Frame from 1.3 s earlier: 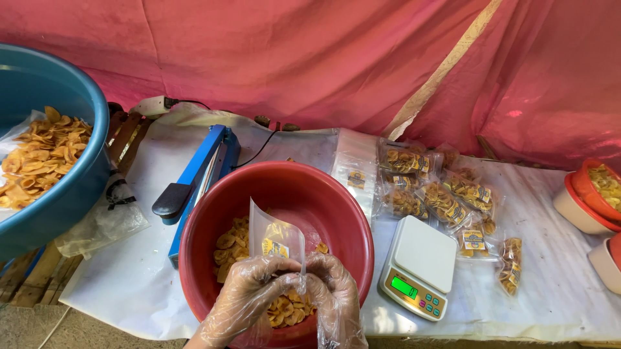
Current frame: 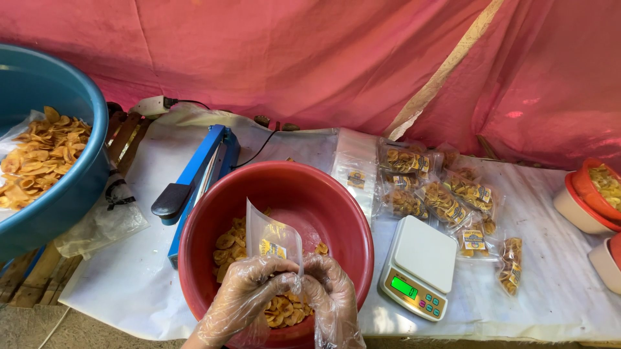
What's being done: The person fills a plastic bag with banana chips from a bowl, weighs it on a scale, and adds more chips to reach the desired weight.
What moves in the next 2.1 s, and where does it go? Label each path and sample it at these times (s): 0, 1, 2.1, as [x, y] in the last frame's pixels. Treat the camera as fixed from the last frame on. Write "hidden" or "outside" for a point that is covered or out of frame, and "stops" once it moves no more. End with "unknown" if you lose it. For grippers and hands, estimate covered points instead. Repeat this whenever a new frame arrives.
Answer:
clear plastic bag with yellow label: [274, 244] [271, 246] [261, 243]

